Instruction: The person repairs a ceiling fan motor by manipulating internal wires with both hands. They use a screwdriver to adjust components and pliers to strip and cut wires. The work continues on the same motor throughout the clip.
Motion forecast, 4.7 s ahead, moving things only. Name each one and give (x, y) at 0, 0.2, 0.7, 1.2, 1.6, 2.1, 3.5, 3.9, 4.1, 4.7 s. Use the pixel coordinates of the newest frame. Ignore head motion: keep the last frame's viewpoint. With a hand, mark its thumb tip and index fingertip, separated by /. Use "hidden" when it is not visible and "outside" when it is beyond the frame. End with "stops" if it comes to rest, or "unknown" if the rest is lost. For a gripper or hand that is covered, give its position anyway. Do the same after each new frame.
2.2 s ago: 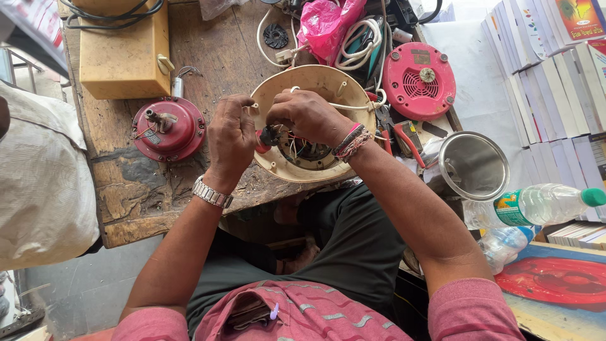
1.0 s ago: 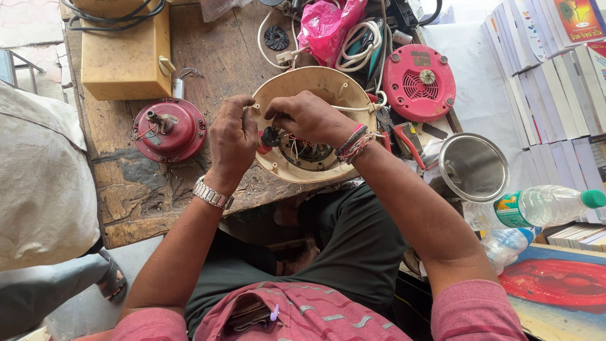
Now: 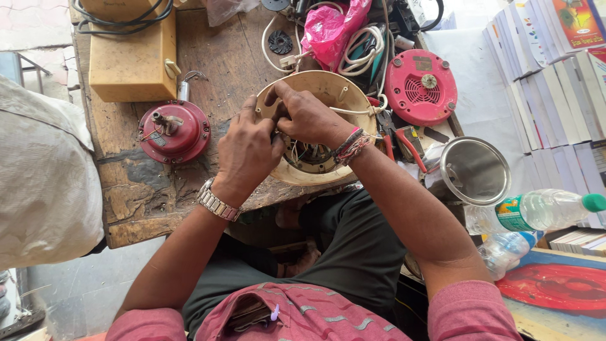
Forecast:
left hand: (280, 137)/(269, 127) (275, 132)/(267, 125) (267, 125)/(261, 113) (268, 126)/(263, 129) (275, 126)/(267, 125) (277, 123)/(276, 118) (281, 133)/(275, 127) (283, 124)/(281, 129) (274, 114)/(271, 117) (259, 107)/(253, 94)
right hand: (282, 119)/(271, 100) (281, 118)/(270, 97) (284, 133)/(280, 120) (284, 130)/(282, 123) (293, 124)/(284, 119) (291, 130)/(285, 124) (286, 113)/(288, 107) (284, 117)/(288, 112) (290, 116)/(276, 108) (285, 126)/(284, 123)

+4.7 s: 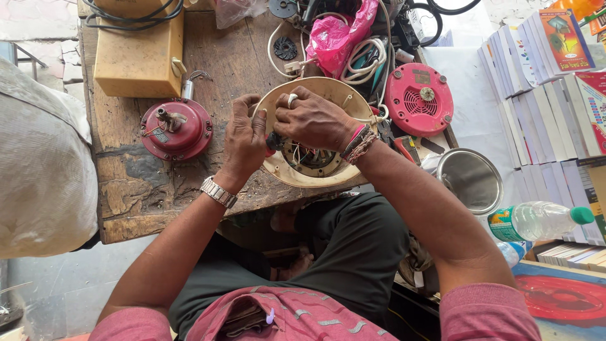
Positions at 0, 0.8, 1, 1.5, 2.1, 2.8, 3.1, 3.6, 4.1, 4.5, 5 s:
white knotted power cord: (365, 120) (365, 120) (365, 120) (365, 120) (365, 120) (365, 120) (365, 120) (365, 120) (353, 114) (383, 117) (378, 118)
left hand: (262, 110)/(257, 97) (263, 115)/(260, 101) (264, 113)/(257, 97) (265, 115)/(259, 98) (264, 114)/(258, 100) (273, 139)/(273, 132) (272, 134)/(267, 134) (276, 132)/(272, 132) (278, 130)/(274, 128) stops
right hand: (286, 130)/(285, 127) (285, 124)/(285, 122) (285, 124)/(284, 124) (283, 137)/(282, 131) (273, 125)/(279, 128) (347, 188)/(347, 187) (365, 188)/(369, 184) (371, 147)/(384, 135) (356, 118)/(358, 115) (314, 125)/(311, 106) (316, 126)/(312, 117)

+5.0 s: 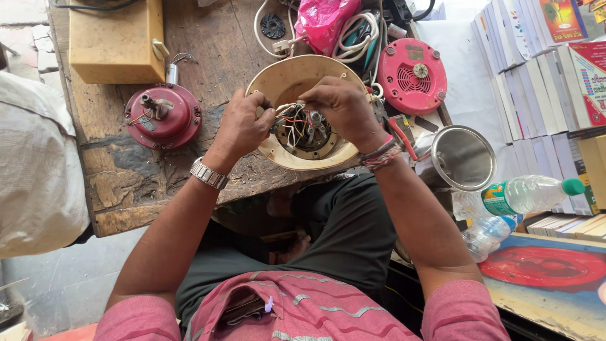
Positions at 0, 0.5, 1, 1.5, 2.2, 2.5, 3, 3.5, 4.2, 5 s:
white knotted power cord: (373, 97) (355, 99) (356, 101) (357, 101) (354, 102) (353, 102) (355, 102) (354, 102) (336, 102) (345, 105)
left hand: (272, 112)/(267, 110) (272, 107)/(268, 104) (268, 106)/(270, 102) (269, 107)/(271, 102) (281, 108)/(279, 102) (276, 102)/(276, 99) (283, 98)/(280, 95) (296, 98)/(295, 88) (285, 118)/(286, 112) (298, 117)/(302, 112)
right hand: (309, 108)/(304, 98) (298, 116)/(301, 111) (297, 118)/(295, 111) (298, 117)/(298, 109) (289, 116)/(290, 102) (291, 111)/(292, 104) (292, 110)/(291, 98) (298, 108)/(297, 94) (391, 123)/(398, 116) (407, 112)/(431, 106)

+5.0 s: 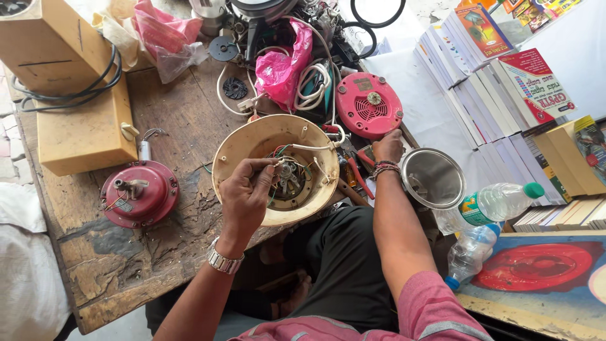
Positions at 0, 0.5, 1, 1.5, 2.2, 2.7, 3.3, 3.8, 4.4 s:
small green-handled cutter: hidden hidden (322, 195) (302, 235) (349, 165) (338, 160) (325, 153) stops
white knotted power cord: (313, 148) (313, 145) (313, 145) (313, 145) (322, 143) (306, 142) (301, 146) stops
left hand: (271, 167)/(274, 161) (273, 162)/(275, 158) (295, 191)/(302, 173) (293, 241)/(290, 228) (299, 152)/(307, 144) (292, 134)/(293, 133) (296, 139)/(299, 138) stops
right hand: (375, 138)/(395, 129) (376, 136)/(380, 129) (342, 203)/(345, 200) (307, 248)/(298, 219) (340, 141)/(335, 131) (315, 139)/(309, 128) (303, 142)/(298, 133) (307, 130)/(302, 126) (303, 136)/(297, 130)

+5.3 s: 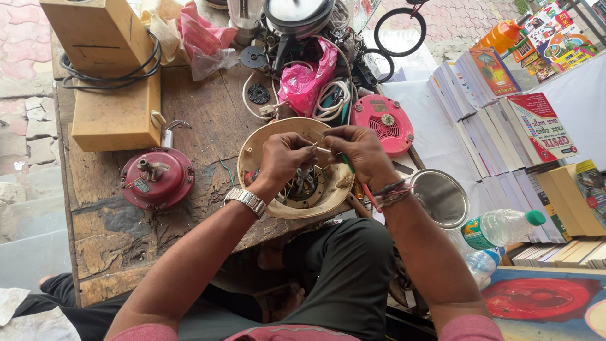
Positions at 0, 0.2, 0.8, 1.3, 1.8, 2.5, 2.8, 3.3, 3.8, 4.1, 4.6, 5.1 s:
small green-handled cutter: (345, 159) (363, 149) hidden hidden hidden (346, 119) (325, 136) (333, 151) (336, 155) (338, 158) (341, 150) (368, 145)
white knotted power cord: (324, 150) (334, 152) (328, 148) (323, 158) (323, 155) (334, 152) (327, 150) (320, 149) (312, 148) (311, 148) (320, 147) (311, 138)
left hand: (315, 146)/(316, 147) (317, 151)/(318, 147) (315, 151)/(324, 143) (317, 153)/(325, 147) (317, 152)/(323, 147) (310, 139)/(314, 140) (308, 134)/(312, 135) (310, 135)/(315, 136) (310, 133)/(314, 135) (309, 133)/(312, 136) (310, 133)/(313, 134) (310, 141)/(318, 139)
right hand: (330, 139)/(325, 133) (352, 126)/(343, 126) (326, 153)/(329, 137) (324, 168)/(337, 154) (323, 166)/(336, 150) (344, 121)/(341, 123) (327, 139)/(319, 130) (315, 134)/(310, 131) (309, 133)/(304, 129) (315, 137)/(310, 130) (332, 118)/(327, 125) (303, 133)/(317, 130)

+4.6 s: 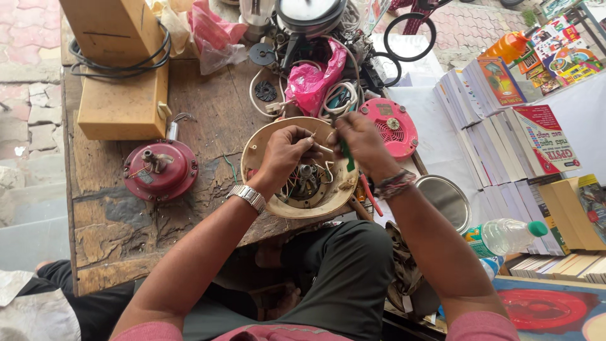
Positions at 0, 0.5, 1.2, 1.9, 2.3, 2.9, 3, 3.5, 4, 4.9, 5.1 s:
small green-handled cutter: (346, 152) (373, 148) (407, 144) hidden hidden hidden hidden hidden hidden hidden hidden
white knotted power cord: (325, 148) (316, 138) (341, 152) (327, 151) (342, 153) (346, 153) stops
left hand: (315, 133)/(318, 134) (315, 141)/(323, 139) (318, 145)/(319, 136) (249, 165)/(249, 154) (254, 173)/(257, 158) (257, 175)/(262, 164) stops
right hand: (338, 119)/(333, 126) (308, 133)/(322, 130) (393, 137)/(400, 143) (328, 155)/(329, 143) (285, 168)/(281, 162) (293, 172)/(282, 165) (292, 171)/(283, 165) (288, 171)/(279, 167) (287, 168)/(283, 163) stops

